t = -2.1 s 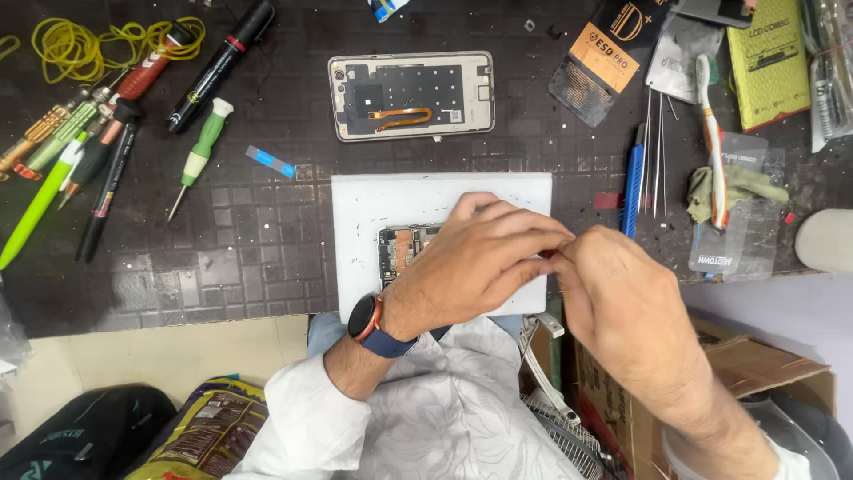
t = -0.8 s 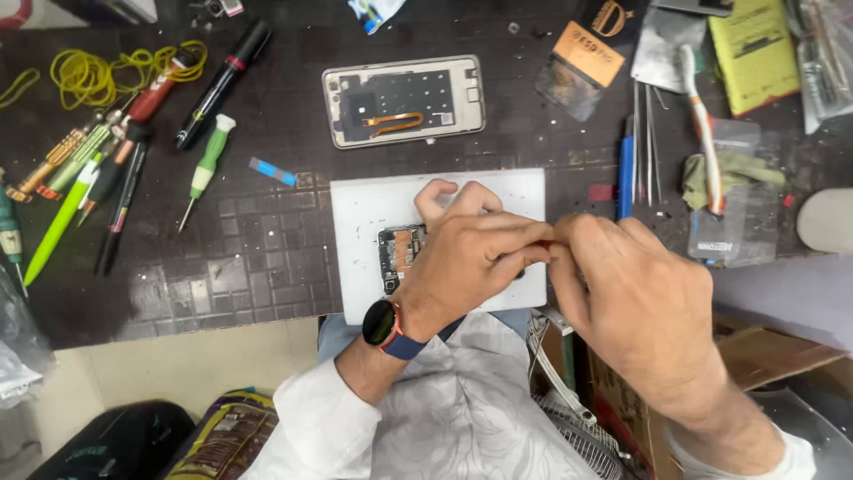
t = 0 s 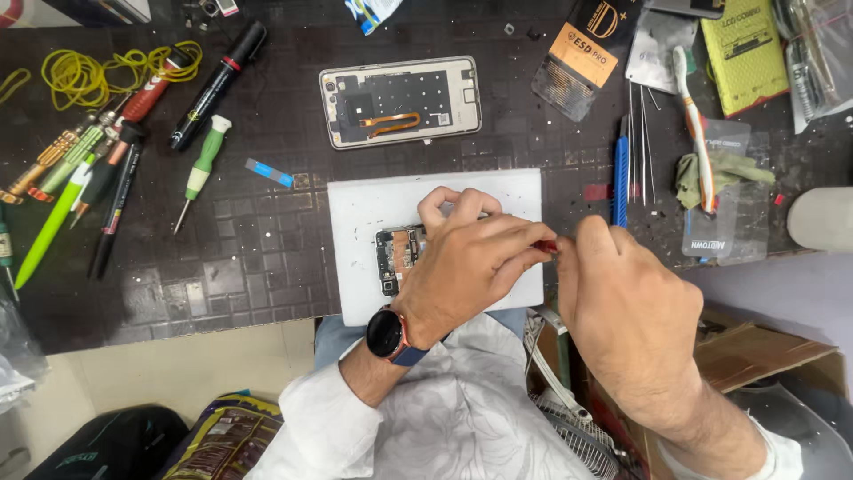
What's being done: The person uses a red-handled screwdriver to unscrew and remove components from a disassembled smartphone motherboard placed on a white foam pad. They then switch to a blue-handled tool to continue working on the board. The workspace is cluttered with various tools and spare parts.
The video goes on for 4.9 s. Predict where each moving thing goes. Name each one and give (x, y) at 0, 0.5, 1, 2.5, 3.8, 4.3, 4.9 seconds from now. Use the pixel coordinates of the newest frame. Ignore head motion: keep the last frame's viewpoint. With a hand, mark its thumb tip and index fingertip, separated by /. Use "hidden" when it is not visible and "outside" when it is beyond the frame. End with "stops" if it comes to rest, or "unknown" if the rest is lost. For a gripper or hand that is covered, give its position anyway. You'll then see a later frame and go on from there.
red-handled screwdriver: (549, 247) (551, 247) (544, 246) hidden (554, 254) (539, 251) (528, 242)
left hand: (546, 258)/(549, 240) (542, 264)/(545, 235) (532, 255)/(554, 221) (543, 271)/(542, 237) (512, 294)/(512, 228) (509, 294)/(506, 233) (507, 288)/(503, 232)
right hand: (562, 238)/(591, 257) (570, 241)/(595, 261) (555, 241)/(579, 248) (549, 268)/(547, 257) (570, 255)/(572, 243) (555, 261)/(550, 247) (556, 268)/(539, 251)

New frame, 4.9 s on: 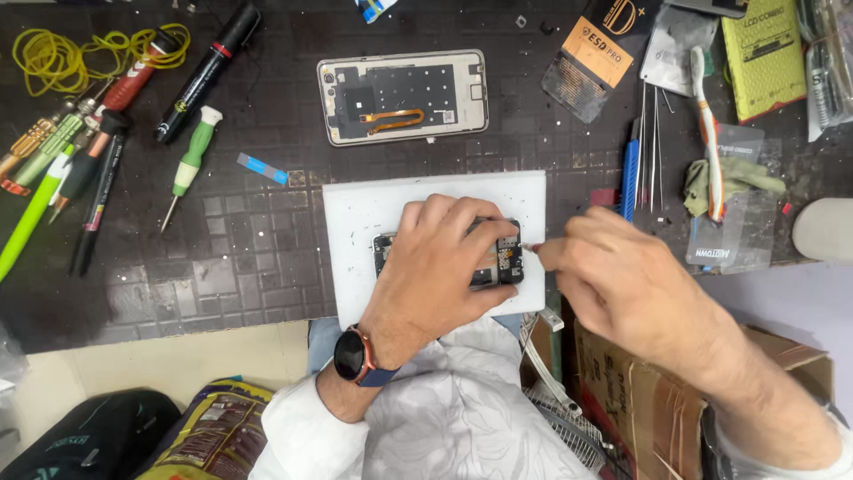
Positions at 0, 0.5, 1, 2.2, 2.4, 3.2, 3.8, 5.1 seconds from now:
red-handled screwdriver: (536, 248) (536, 248) (612, 282) (567, 291) (546, 293) (536, 290) (533, 288) (598, 252)
left hand: (511, 293)/(509, 235) (511, 292)/(511, 236) (509, 298)/(513, 217) (509, 304)/(517, 243) (505, 305)/(516, 244) (508, 303)/(514, 242) (506, 302)/(514, 243) (491, 243)/(489, 227)
right hand: (563, 276)/(547, 259) (551, 281)/(540, 267) (615, 287)/(651, 269) (544, 288)/(617, 280) (535, 293)/(585, 289) (546, 305)/(551, 302) (532, 303)/(550, 289) (618, 254)/(659, 237)

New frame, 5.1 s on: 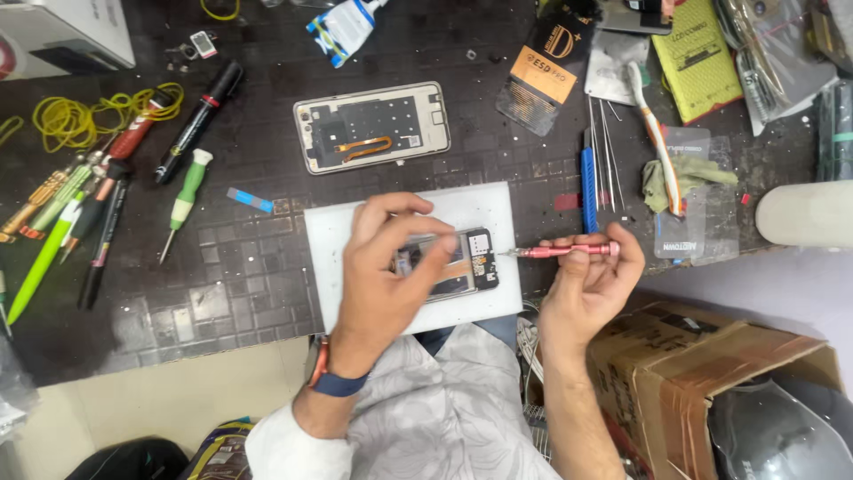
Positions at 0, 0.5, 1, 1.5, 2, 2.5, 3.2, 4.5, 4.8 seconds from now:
red-handled screwdriver: (560, 251) (561, 255) (561, 253) (575, 261) (582, 250) (599, 249) (569, 239) (560, 250) (560, 250)
left hand: (450, 243)/(446, 229) (389, 134)/(381, 121) (483, 256)/(456, 196) (485, 276)/(464, 225) (434, 252)/(417, 216) (498, 222)/(499, 199) (509, 212)/(517, 203) (494, 213)/(515, 206) (493, 216)/(514, 209)
right hand: (577, 249)/(612, 231) (573, 253)/(609, 237) (576, 252)/(615, 237) (595, 266)/(608, 260) (643, 262)/(617, 249) (623, 253)/(579, 252) (556, 237)/(575, 215) (543, 251)/(616, 247) (542, 248)/(613, 247)

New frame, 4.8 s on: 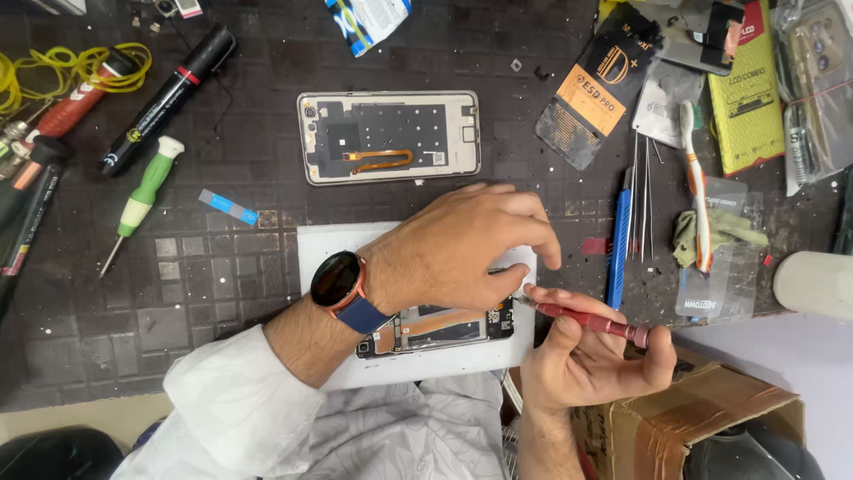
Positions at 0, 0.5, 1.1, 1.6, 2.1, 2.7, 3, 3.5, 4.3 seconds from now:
red-handled screwdriver: (584, 320) (558, 323) (547, 329) (545, 325) (541, 329) (530, 324) (545, 327) (542, 328) (548, 318)
left hand: (516, 272)/(542, 267) (522, 298)/(568, 296) (532, 321)/(557, 320) (530, 332)/(551, 328) (529, 347)/(546, 326) (529, 358)/(545, 317) (528, 343)/(553, 335) (535, 355)/(547, 327) (519, 287)/(571, 293)
right hand: (563, 313)/(648, 331) (573, 325)/(618, 332) (553, 339)/(569, 332) (558, 349)/(560, 334) (581, 377)/(561, 350) (557, 360)/(549, 336) (567, 365)/(549, 347) (574, 357)/(565, 342) (552, 340)/(566, 299)

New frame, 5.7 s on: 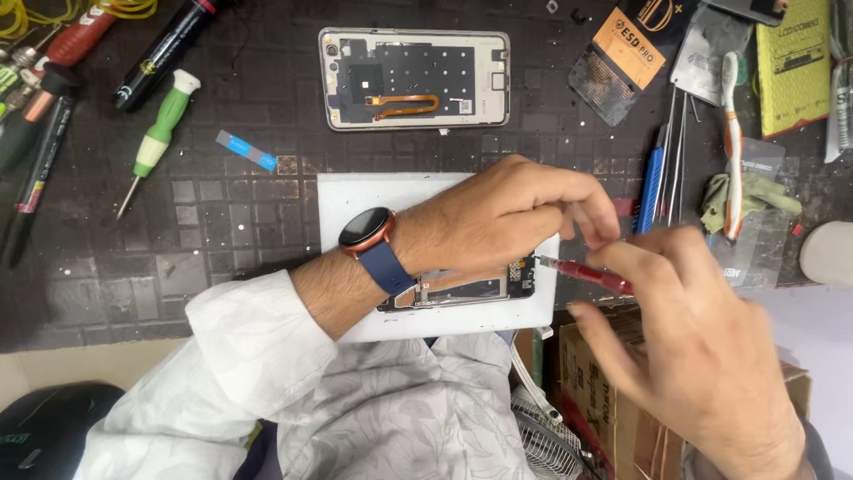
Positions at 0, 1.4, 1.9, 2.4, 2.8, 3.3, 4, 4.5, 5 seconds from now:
red-handled screwdriver: (592, 275) (600, 281) (584, 273) (598, 290) (597, 284) (599, 287) (602, 274) (633, 280) (589, 277)
left hand: (556, 217)/(609, 234) (555, 210)/(605, 222) (556, 208)/(606, 220) (556, 208)/(606, 220) (555, 210)/(605, 218) (555, 210)/(605, 218) (552, 211)/(605, 220) (555, 215)/(606, 216) (555, 213)/(607, 211)
right hand: (583, 305)/(614, 249) (598, 310)/(613, 265) (595, 300)/(585, 271) (592, 312)/(600, 272) (595, 304)/(608, 265) (601, 303)/(614, 264) (600, 286)/(631, 258) (647, 291)/(678, 268) (561, 275)/(572, 259)

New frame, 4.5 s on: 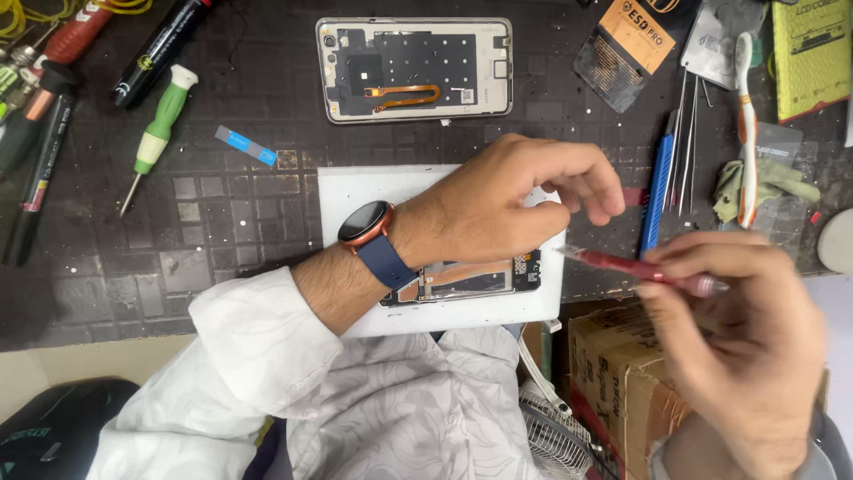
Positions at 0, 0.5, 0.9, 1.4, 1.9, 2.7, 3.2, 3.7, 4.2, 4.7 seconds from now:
red-handled screwdriver: (637, 269) (593, 268) (560, 249) (560, 244) (561, 242) (579, 160) (592, 99) (591, 98) (592, 111) (592, 111)
left hand: (558, 206)/(611, 206) (558, 205)/(611, 201) (566, 206)/(605, 199) (561, 208)/(605, 199) (562, 207)/(603, 198) (537, 169)/(552, 150) (543, 164)/(554, 148) (545, 162)/(551, 142) (522, 117)/(528, 113) (460, 62)/(485, 60)
right hand: (654, 282)/(685, 258) (565, 268)/(577, 251) (538, 258)/(564, 253) (539, 251)/(567, 250) (545, 245)/(568, 250) (498, 117)/(497, 78) (573, 97)/(590, 60) (597, 111)/(604, 98) (598, 224)/(603, 215) (487, 312)/(495, 233)

